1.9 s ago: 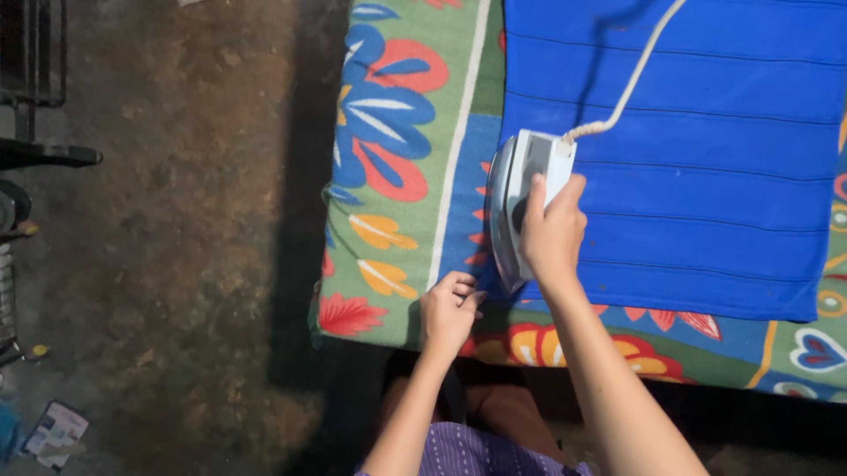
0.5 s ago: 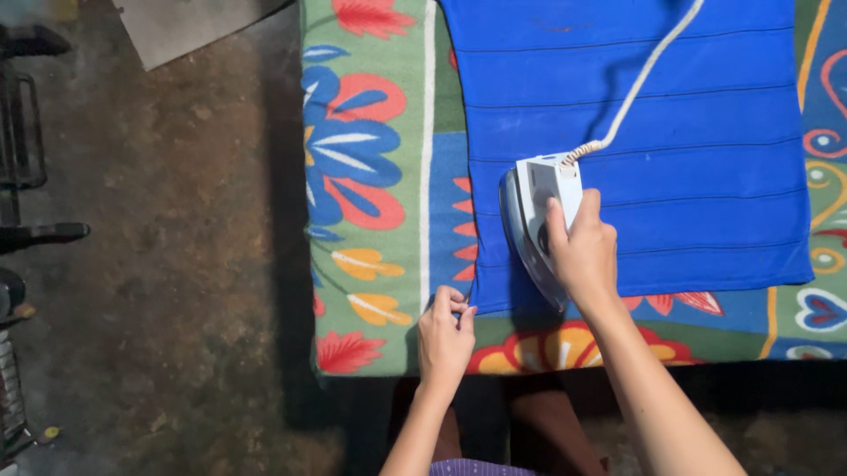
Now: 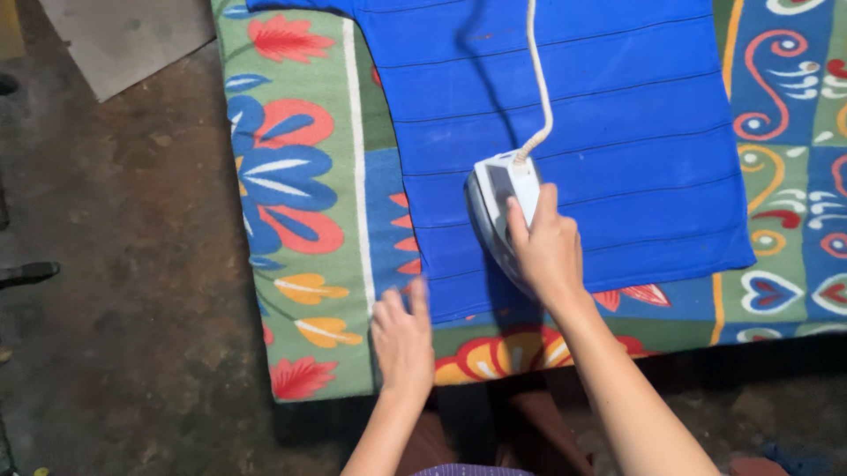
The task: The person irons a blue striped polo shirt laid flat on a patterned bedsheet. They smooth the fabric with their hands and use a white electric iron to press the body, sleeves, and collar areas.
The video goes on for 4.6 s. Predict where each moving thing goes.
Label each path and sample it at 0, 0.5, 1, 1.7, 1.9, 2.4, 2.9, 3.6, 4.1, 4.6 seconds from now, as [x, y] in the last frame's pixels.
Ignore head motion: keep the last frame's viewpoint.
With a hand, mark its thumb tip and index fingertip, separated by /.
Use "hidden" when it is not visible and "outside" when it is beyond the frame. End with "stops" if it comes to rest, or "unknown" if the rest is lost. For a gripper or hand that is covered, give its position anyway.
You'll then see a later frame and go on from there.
white electric iron: [508, 218] [573, 205] [665, 204] [763, 204] [792, 192] [749, 179] [662, 115] [756, 85] [693, 60] outside
left hand: [417, 318]/[422, 274] [440, 279]/[498, 235] [450, 280]/[515, 238] [453, 275]/[517, 228] [455, 281]/[515, 232] [551, 236]/[535, 158] [460, 167]/[439, 119] [450, 150]/[427, 102] [469, 108]/[437, 58] [475, 97]/[436, 45]
right hand: [511, 203]/[537, 200] [584, 190]/[605, 190] [681, 187]/[699, 188] [786, 182]/[800, 183] [818, 174]/[833, 178] [762, 168]/[778, 169] [680, 99]/[696, 105] [786, 50]/[801, 59] [712, 46]/[729, 55] outside

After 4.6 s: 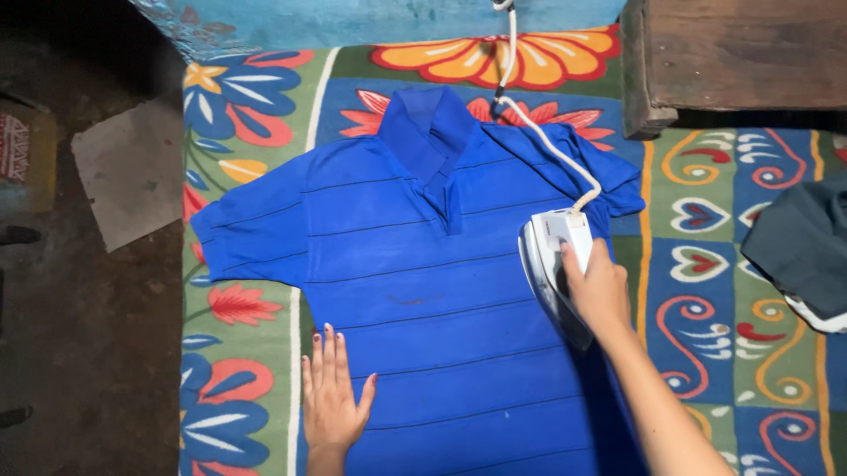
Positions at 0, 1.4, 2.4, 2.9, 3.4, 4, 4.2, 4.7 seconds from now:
white electric iron: [559, 270] [484, 214] [480, 200] [492, 236] [507, 245] [512, 243] [515, 239] [499, 240]
left hand: [371, 373]/[335, 332] [440, 132]/[445, 108] [417, 145]/[430, 131] [443, 149]/[444, 128] [459, 188]/[445, 174] [445, 197]/[454, 179] [449, 184]/[457, 168] [474, 177]/[457, 178]
right hand: [564, 247]/[584, 255] [484, 187]/[504, 202] [479, 174]/[503, 185] [494, 217]/[513, 228] [510, 222]/[527, 237] [518, 221]/[532, 236] [522, 220]/[533, 237] [502, 222]/[517, 233]

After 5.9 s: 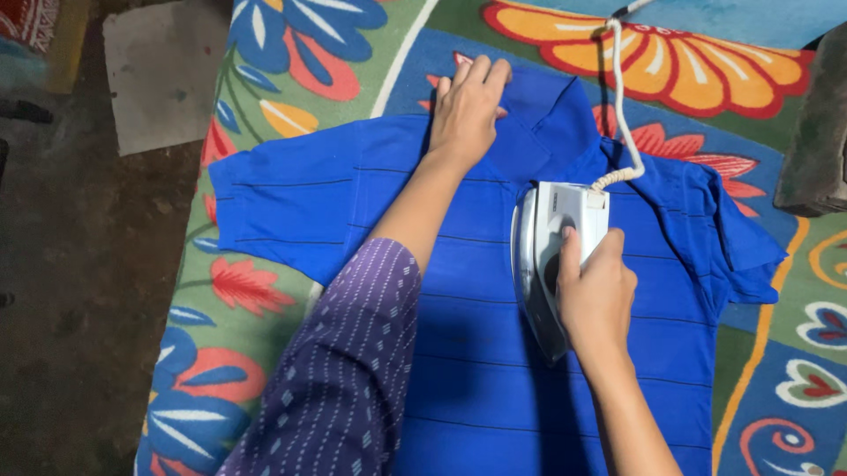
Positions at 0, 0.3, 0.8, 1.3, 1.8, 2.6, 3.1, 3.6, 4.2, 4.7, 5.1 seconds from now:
white electric iron: [560, 260] [550, 262] [537, 270] [535, 271] [541, 263] [456, 249] [421, 199] [388, 233] [349, 243] [355, 224] [327, 248]
left hand: [501, 114]/[506, 69] [431, 183]/[413, 131] [353, 381]/[330, 328] [352, 383]/[327, 326] [350, 385]/[326, 328] [355, 389]/[329, 333] [358, 398]/[333, 340] [341, 399]/[316, 340] [224, 288]/[183, 247] [188, 276]/[168, 245] [167, 296]/[168, 283]
right hand: [567, 232]/[590, 250] [557, 231]/[581, 244] [546, 233]/[571, 247] [550, 235]/[578, 245] [556, 235]/[580, 245] [447, 216]/[487, 216] [410, 156]/[452, 161] [379, 192]/[414, 210] [355, 195]/[391, 211] [369, 188]/[396, 211] [348, 217]/[367, 245]

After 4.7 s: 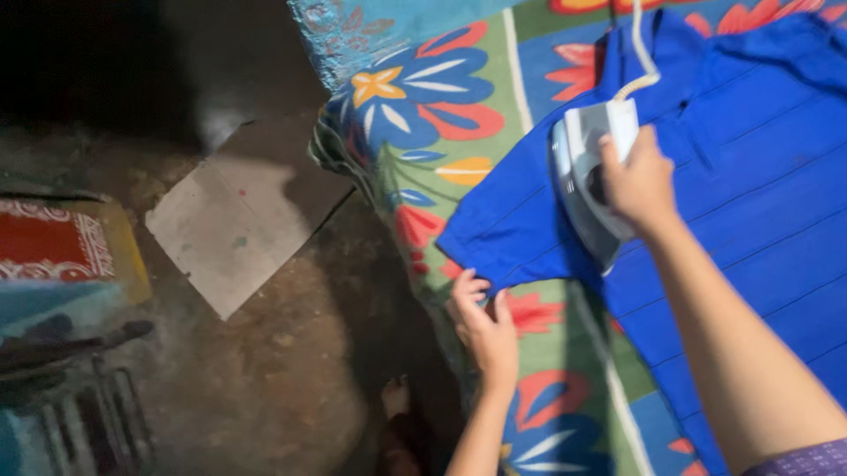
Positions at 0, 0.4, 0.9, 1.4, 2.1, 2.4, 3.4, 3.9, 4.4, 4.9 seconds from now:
white electric iron: [596, 177] [585, 209] [589, 209] [591, 228] [589, 230] [573, 231] [611, 235] [585, 228] [590, 231] [569, 242]
left hand: [502, 291]/[479, 273] [488, 320]/[495, 304] [483, 309]/[486, 286] [474, 272]/[462, 248] [488, 232]/[481, 237] [448, 233]/[432, 224] [498, 296]/[462, 235] [488, 312]/[478, 313] [474, 314]/[465, 314] [459, 219]/[443, 204]
right hand: [605, 137]/[627, 146] [602, 168]/[619, 186] [601, 200]/[626, 154] [558, 256]/[561, 243] [561, 275]/[580, 258] [538, 245]/[562, 248] [581, 288]/[596, 251] [554, 276]/[581, 244] [564, 296]/[577, 259] [529, 292]/[563, 261]

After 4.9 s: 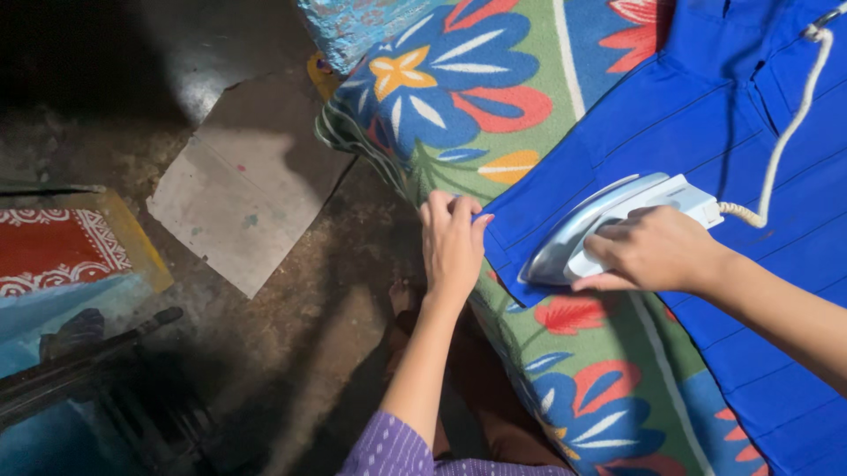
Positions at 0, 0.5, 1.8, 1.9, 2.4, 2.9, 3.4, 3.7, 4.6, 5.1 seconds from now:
white electric iron: [617, 231] [650, 204] [617, 198] [617, 187] [549, 217] [535, 220] [540, 225] [556, 241] [577, 224] [660, 242]
left hand: [490, 218]/[470, 205] [483, 216]/[478, 205] [541, 296]/[467, 207] [542, 295]/[466, 208] [542, 293]/[458, 208] [539, 291]/[452, 209] [537, 293]/[459, 207] [529, 295]/[461, 206] [524, 297]/[459, 223] [554, 289]/[538, 287]
right hand: [579, 291]/[611, 251] [611, 255]/[640, 220] [570, 230]/[602, 202] [566, 211]/[603, 190] [526, 183]/[564, 198] [504, 173]/[537, 205] [516, 175]/[547, 211] [534, 195]/[563, 222] [564, 173]/[591, 208] [650, 198]/[672, 232]

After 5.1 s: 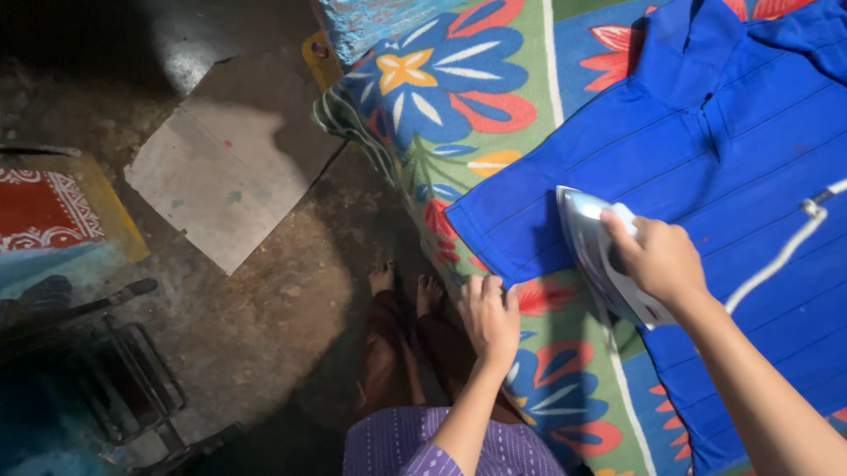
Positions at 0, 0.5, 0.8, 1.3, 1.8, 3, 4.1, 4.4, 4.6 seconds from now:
white electric iron: [611, 255] [542, 198] [552, 203] [580, 191] [607, 188] [615, 145] [640, 249] [629, 247] [576, 219]
left hand: [518, 290]/[503, 287] [514, 295]/[485, 265] [524, 268]/[478, 203] [529, 295]/[473, 208] [522, 309]/[473, 215] [507, 314]/[461, 216] [504, 305]/[458, 210] [498, 302]/[458, 206] [497, 303]/[454, 204]
right hand: [606, 216]/[624, 248] [527, 153]/[555, 181] [532, 159]/[555, 183] [573, 137]/[593, 166] [607, 132]/[624, 161] [606, 89]/[628, 124] [615, 233]/[635, 247] [610, 240]/[629, 234] [550, 216]/[572, 204]

